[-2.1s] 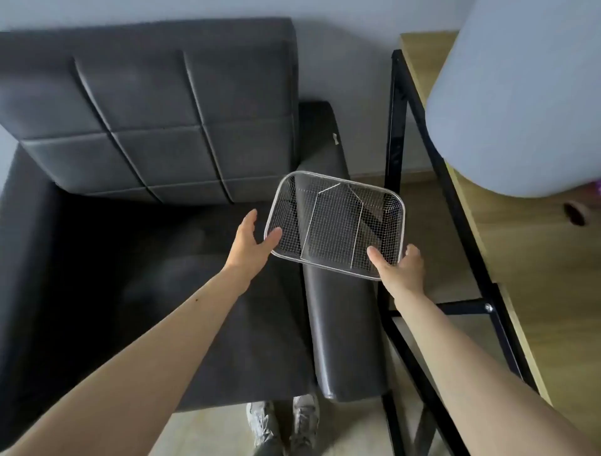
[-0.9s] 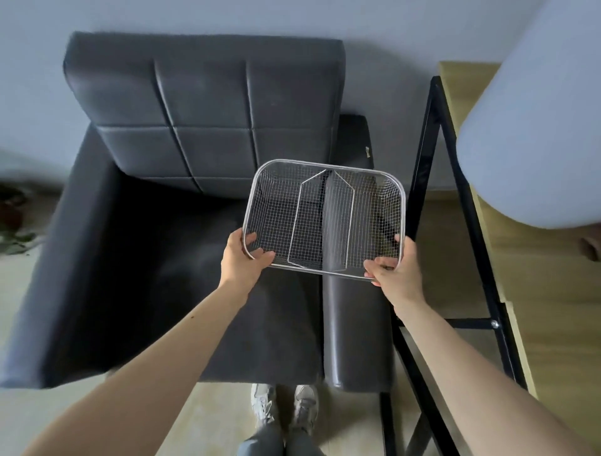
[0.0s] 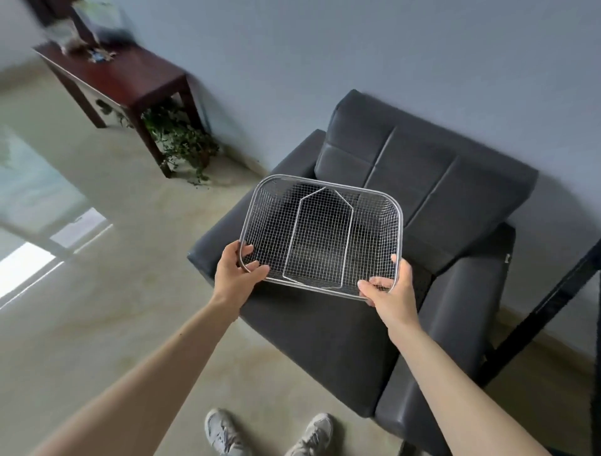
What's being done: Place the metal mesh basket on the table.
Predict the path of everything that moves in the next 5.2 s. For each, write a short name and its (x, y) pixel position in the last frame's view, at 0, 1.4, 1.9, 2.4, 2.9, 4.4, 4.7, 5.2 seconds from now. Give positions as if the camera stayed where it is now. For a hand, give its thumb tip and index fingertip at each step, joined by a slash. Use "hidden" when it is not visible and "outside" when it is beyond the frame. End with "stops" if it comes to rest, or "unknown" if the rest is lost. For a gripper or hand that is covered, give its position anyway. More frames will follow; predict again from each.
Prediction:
metal mesh basket: (321, 236) (105, 143) (69, 111) (62, 72) (48, 46) (94, 37) (114, 50) (129, 60)
left hand: (267, 265)/(249, 243) (64, 177)/(47, 165) (30, 136)/(18, 126) (25, 91)/(17, 85) (10, 58)/(6, 53) (70, 39)/(75, 34) (93, 50)/(97, 46) (112, 61)/(117, 54)
right hand: (358, 280)/(389, 255) (152, 174)/(177, 152) (111, 142)/(134, 125) (100, 100)/(121, 86) (78, 75)/(100, 65) (99, 60)/(119, 60) (113, 72)/(131, 74) (122, 80)/(137, 83)

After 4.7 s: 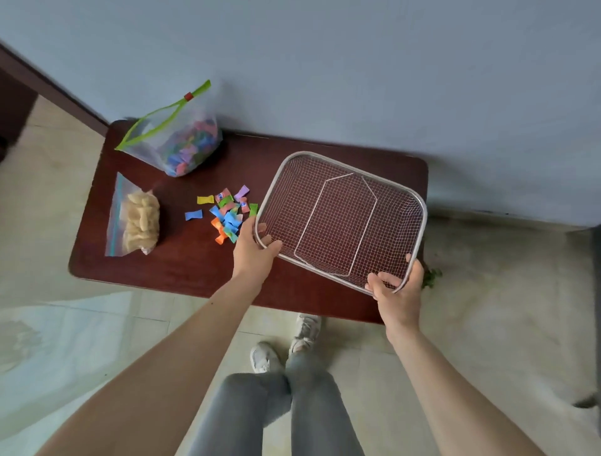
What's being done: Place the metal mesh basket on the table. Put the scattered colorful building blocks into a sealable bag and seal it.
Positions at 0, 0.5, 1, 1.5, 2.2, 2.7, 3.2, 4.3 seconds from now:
metal mesh basket: (340, 222) (346, 210) (345, 207) (340, 203) stops
green-zip bag of colorful blocks: (178, 136) (178, 136) (178, 136) (178, 136) (189, 139) (199, 146) (220, 163) (222, 155)
left hand: (279, 242)/(258, 216) (288, 222)/(272, 192) (290, 218)/(270, 189) (251, 228)/(236, 200) (136, 127)/(127, 108) (148, 122)/(149, 114) (162, 136)/(165, 128) (162, 120)/(167, 114)
right hand: (370, 275)/(406, 255) (362, 263)/(398, 252) (364, 256)/(396, 256) (339, 271)/(369, 289) (206, 141)/(227, 142) (194, 89)/(206, 90) (188, 105)/(219, 94) (196, 234)/(219, 196)

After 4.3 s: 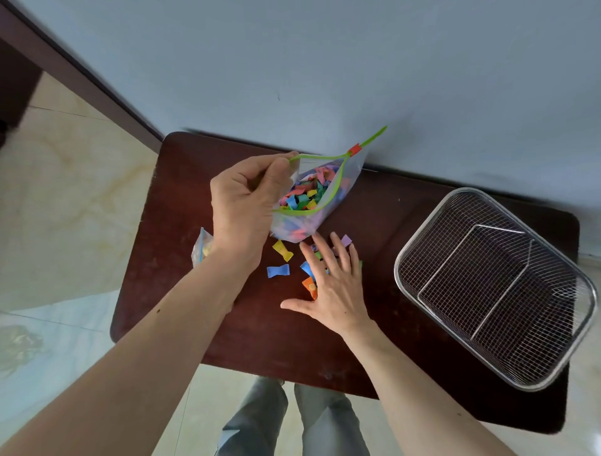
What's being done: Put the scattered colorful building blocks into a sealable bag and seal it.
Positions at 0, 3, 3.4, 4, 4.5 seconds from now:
green-zip bag of colorful blocks: (315, 191) (333, 198) (328, 197) (313, 179) (300, 179)
pile of colorful building blocks: (314, 268) (314, 268) (314, 268) (338, 282) (285, 268)
left hand: (283, 164)/(291, 156) (304, 188)/(313, 182) (298, 182)/(310, 177) (276, 156)/(287, 153) (261, 159)/(272, 157)

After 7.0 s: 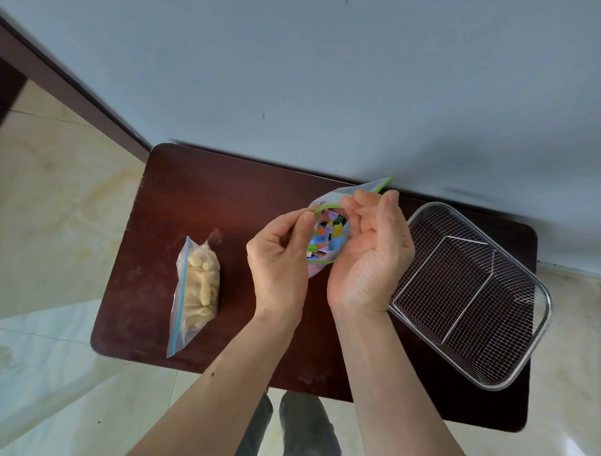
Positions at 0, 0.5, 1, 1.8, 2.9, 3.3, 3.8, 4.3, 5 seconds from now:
green-zip bag of colorful blocks: (332, 226) (323, 228) (307, 233) (322, 235) (315, 240) (311, 237) (318, 233) (320, 229) (436, 240)
left hand: (308, 216)/(314, 210) (296, 212)/(304, 207) (281, 209)/(292, 204) (348, 203)/(352, 206) (303, 226)/(306, 222) (286, 225)/(290, 222) (271, 228)/(271, 220) (264, 222)/(266, 223) (417, 193)/(420, 201)

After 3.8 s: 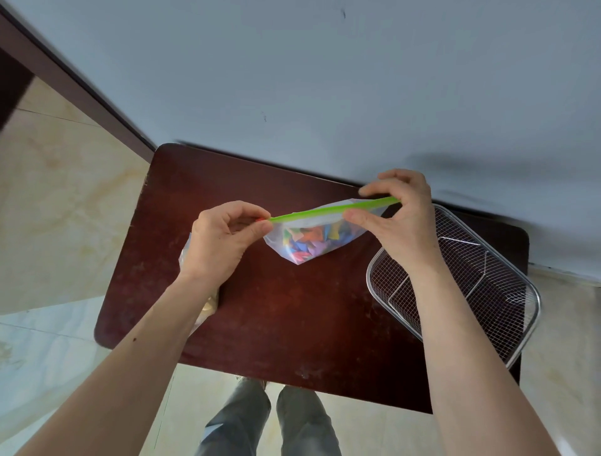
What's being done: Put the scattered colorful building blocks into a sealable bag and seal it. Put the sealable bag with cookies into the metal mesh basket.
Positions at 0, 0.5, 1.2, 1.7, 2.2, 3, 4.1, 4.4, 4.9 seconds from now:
green-zip bag of colorful blocks: (316, 232) (318, 228) (427, 239) (461, 260) (452, 258) (468, 270) stops
blue-zip bag of cookies: (199, 296) (199, 296) (199, 296) (199, 296) (199, 296) (199, 296) (199, 296) (199, 296) (190, 287)
left hand: (271, 226)/(271, 217) (264, 219)/(266, 220) (409, 194)/(411, 200) (480, 226)/(486, 228) (471, 231)/(478, 229) (433, 237)/(442, 231) (204, 288)/(161, 259) (197, 307)/(159, 279) (184, 314)/(180, 316)
right hand: (343, 210)/(359, 188) (366, 214)/(371, 212) (535, 251)/(552, 254) (565, 291)/(569, 288) (548, 292)/(557, 290) (553, 298)/(581, 283) (216, 262)/(222, 226) (199, 264)/(188, 231) (213, 251)/(208, 249)

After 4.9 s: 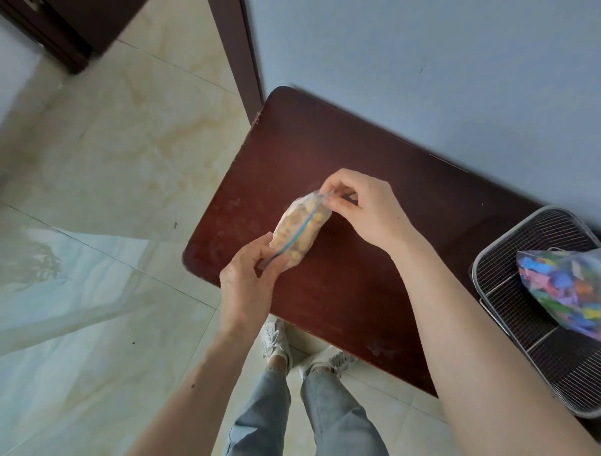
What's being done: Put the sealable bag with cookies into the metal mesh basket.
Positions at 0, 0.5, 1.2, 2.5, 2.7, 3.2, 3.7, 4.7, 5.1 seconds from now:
metal mesh basket: (559, 308) (559, 308) (559, 308) (559, 308) (559, 308) (559, 308) (564, 305) (471, 237) (473, 235)
blue-zip bag of cookies: (299, 230) (350, 235) (526, 304) (553, 324) (557, 325) (539, 317) stops
left hand: (288, 255)/(287, 255) (324, 216)/(322, 222) (539, 255)/(536, 264) (580, 290)/(570, 287) (565, 278)/(558, 271) (489, 293)/(454, 288) (486, 296)/(465, 280) (404, 262)/(384, 253) (407, 265)/(380, 244)
right hand: (327, 200)/(323, 197) (398, 218)/(393, 219) outside outside outside (545, 366)/(504, 366) (532, 360)/(521, 355) (465, 301)/(467, 296) (491, 305)/(486, 305)

